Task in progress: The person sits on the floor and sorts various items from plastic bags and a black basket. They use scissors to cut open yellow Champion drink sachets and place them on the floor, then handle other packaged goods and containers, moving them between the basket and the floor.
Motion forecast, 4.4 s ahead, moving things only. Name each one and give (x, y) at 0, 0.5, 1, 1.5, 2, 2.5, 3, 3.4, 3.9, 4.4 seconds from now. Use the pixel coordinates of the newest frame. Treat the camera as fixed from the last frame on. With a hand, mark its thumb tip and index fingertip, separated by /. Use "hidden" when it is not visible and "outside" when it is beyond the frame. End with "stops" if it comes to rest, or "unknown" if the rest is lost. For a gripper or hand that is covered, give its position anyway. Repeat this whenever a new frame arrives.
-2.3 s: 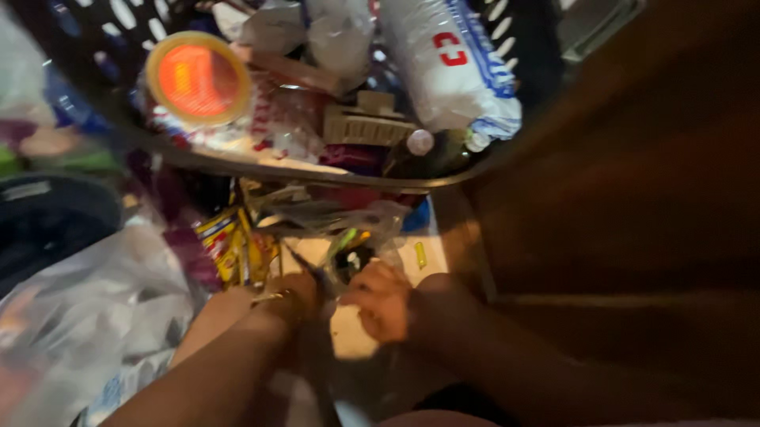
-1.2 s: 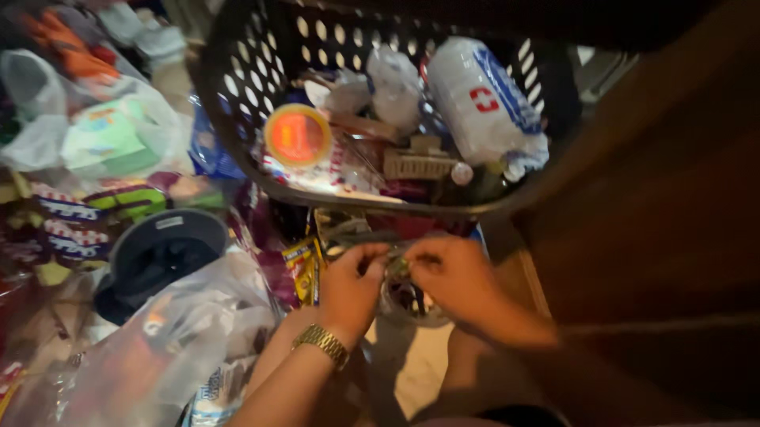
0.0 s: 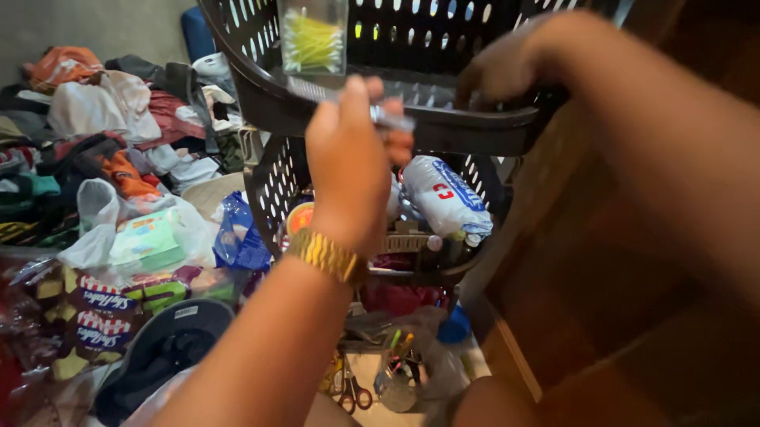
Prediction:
clear pen with black cap: (354, 104) (343, 175) (345, 183) (319, 288) (384, 376) (370, 383) (386, 390) (391, 347) (405, 317) (374, 259)
clear plastic tray: (416, 93) (401, 85) (362, 86) (394, 234) (385, 317) (374, 316) (373, 316) hidden hidden hidden
clear bag of pens and small items: (416, 365) (416, 365) (416, 365) (416, 365) (422, 357) (401, 331) (409, 353) stops
left hand: (357, 80)/(384, 87) (339, 155)/(357, 155) (338, 160)/(359, 163) (333, 283)/(349, 285) (394, 346)/(401, 360) (390, 351)/(393, 354) (387, 347)/(396, 351) (390, 332)/(397, 331) (352, 316)/(371, 324) (332, 295)/(345, 291)
right hand: (478, 109)/(464, 110) (452, 97)/(448, 119) (401, 101)/(400, 103) (441, 253)/(447, 261) (413, 350)/(419, 340) (403, 352)/(414, 348) (402, 309)/(416, 325) (420, 331)/(417, 339) (433, 326)/(426, 323) (386, 263)/(384, 253)

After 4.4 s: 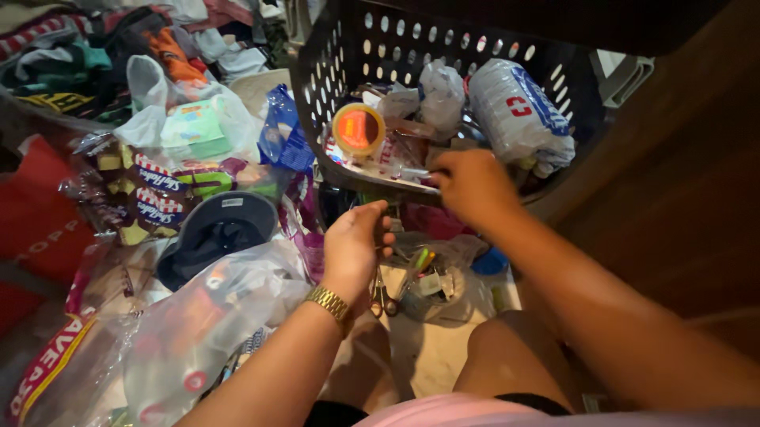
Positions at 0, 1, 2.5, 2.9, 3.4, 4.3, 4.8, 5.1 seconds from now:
small metal clip: hidden hidden outside (536, 111) (486, 255) hidden hidden hidden
clear bag of pens and small items: (439, 285) (439, 285) (439, 285) (439, 285) (449, 283) (450, 271) (432, 255) (432, 255)
left hand: (374, 207)/(386, 205) (352, 6)/(358, 5) outside (426, 199)/(425, 192) (428, 262)/(424, 254) (414, 264)/(414, 257) (393, 188)/(398, 175) (388, 103)/(395, 87)
right hand: (433, 180)/(432, 170) (378, 22)/(380, 5) unknown

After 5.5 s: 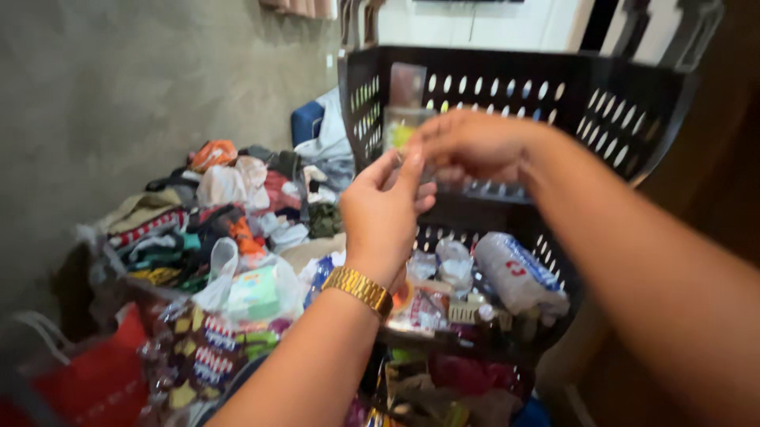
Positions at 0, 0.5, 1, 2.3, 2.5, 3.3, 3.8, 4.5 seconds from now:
clear pack of yellow cotton swabs: (404, 133) (407, 154) (401, 152) (485, 281) (483, 287) (452, 310) (444, 316) (444, 316)
pinkish translucent flat case: (406, 87) (407, 103) (408, 99) (468, 238) (470, 242) (428, 275) hidden hidden
left hand: (415, 162)/(408, 156) (400, 170)/(402, 172) (397, 184)/(399, 186) (447, 291)/(447, 293) (446, 301)/(442, 301) (417, 322)/(415, 328) (415, 337)/(414, 320) (416, 364)/(415, 338)
right hand: (417, 149)/(415, 158) (397, 150)/(418, 116) (397, 142)/(405, 126) (468, 264)/(483, 256) (466, 272)/(489, 258) (447, 303)/(446, 281) (412, 270)/(414, 268) (401, 271)/(412, 271)

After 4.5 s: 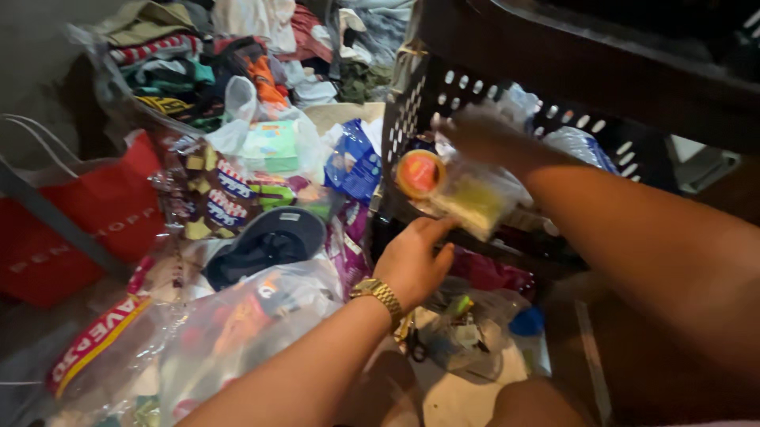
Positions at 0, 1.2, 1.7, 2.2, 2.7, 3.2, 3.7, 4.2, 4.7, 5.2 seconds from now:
blue snack bag: (353, 163) (363, 197) (326, 278) (341, 269) (354, 301) (339, 190) (349, 210) (367, 224) (374, 229) (360, 200)
plastic bag with green baby wipes pack: (272, 148) (272, 148) (272, 148) (274, 172) (278, 175) (285, 193) stops
brown SkyFlakes cracker bag: (211, 192) (211, 192) (211, 192) (194, 236) (207, 259) stops
left hand: (450, 248)/(454, 220) (298, 194)/(301, 188) (312, 204)/(313, 184) (259, 202)/(267, 201) (260, 207)/(262, 198) (328, 183)/(314, 180) (334, 192)/(341, 189) (359, 213)/(354, 201) (363, 221)/(368, 198) (351, 191)/(337, 177)
right hand: (442, 141)/(453, 144) (350, 238)/(356, 230) (319, 251)/(320, 256) (355, 242)/(352, 237) (336, 269)/(340, 254) (335, 185)/(350, 172) (369, 198)/(391, 179) (379, 204)/(407, 189) (387, 206)/(413, 193) (388, 206)/(409, 193)

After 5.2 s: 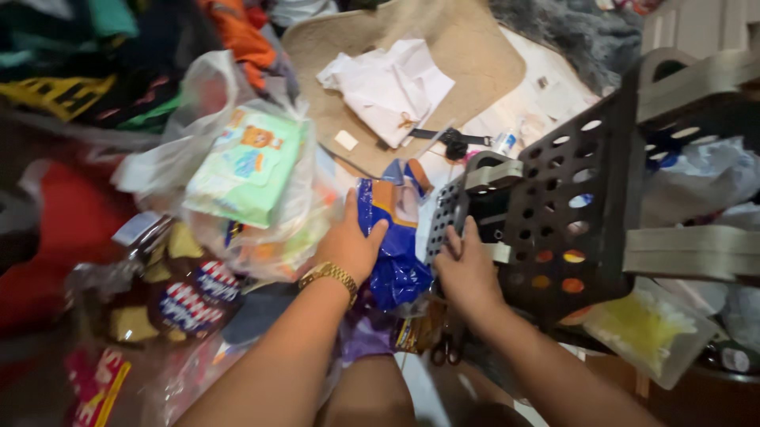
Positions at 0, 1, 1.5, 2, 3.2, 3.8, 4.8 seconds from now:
blue snack bag: (394, 237) (385, 256) (385, 256) (385, 256) (384, 306) (412, 223) (398, 171)
purple snack bag: (366, 332) (366, 332) (366, 332) (366, 332) (366, 332) (366, 332) (382, 278)
folded white paper: (392, 88) (390, 88) (472, 111) (493, 132) stops
flat white paper sheet: hidden hidden (392, 91) (379, 101) (433, 163) stops
plastic bag with green baby wipes pack: (249, 184) (253, 180) (252, 179) (236, 183) (225, 200) (271, 306) (271, 306)
left hand: (380, 228)/(348, 192) (284, 250)/(285, 201) (285, 248)/(287, 201) (276, 242)/(278, 198) (298, 257)/(281, 209) (302, 384)/(304, 348) outside/(287, 391)
right hand: (443, 256)/(468, 218) (363, 162)/(368, 133) (453, 133)/(461, 128) (361, 121)/(366, 107) (369, 274)/(371, 259) (428, 254)/(459, 216) (427, 321)/(430, 304)

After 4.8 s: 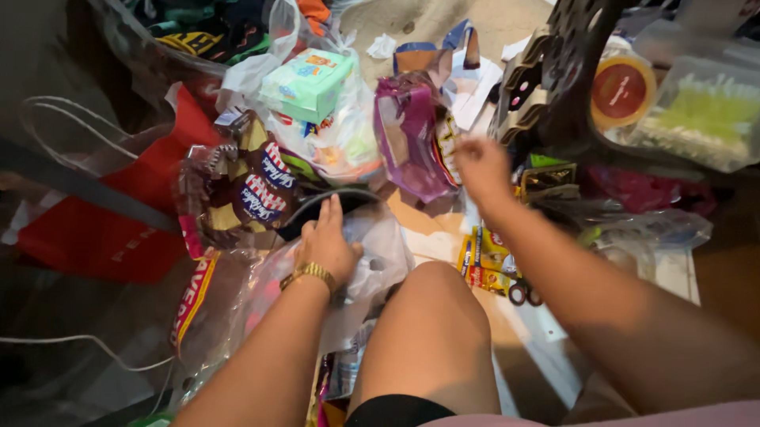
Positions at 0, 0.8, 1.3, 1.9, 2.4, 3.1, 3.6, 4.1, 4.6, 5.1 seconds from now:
purple snack bag: (416, 136) (449, 129) (449, 129) (449, 129) hidden hidden hidden hidden hidden hidden
stained white wipe: (422, 216) (416, 228) (469, 156) outside hidden outside outside outside outside hidden
left hand: (359, 251)/(333, 195) (356, 243)/(342, 185) (452, 161)/(451, 167) outside unknown
right hand: (451, 158)/(453, 142) (392, 197)/(393, 200) (497, 168)/(502, 163) outside unknown

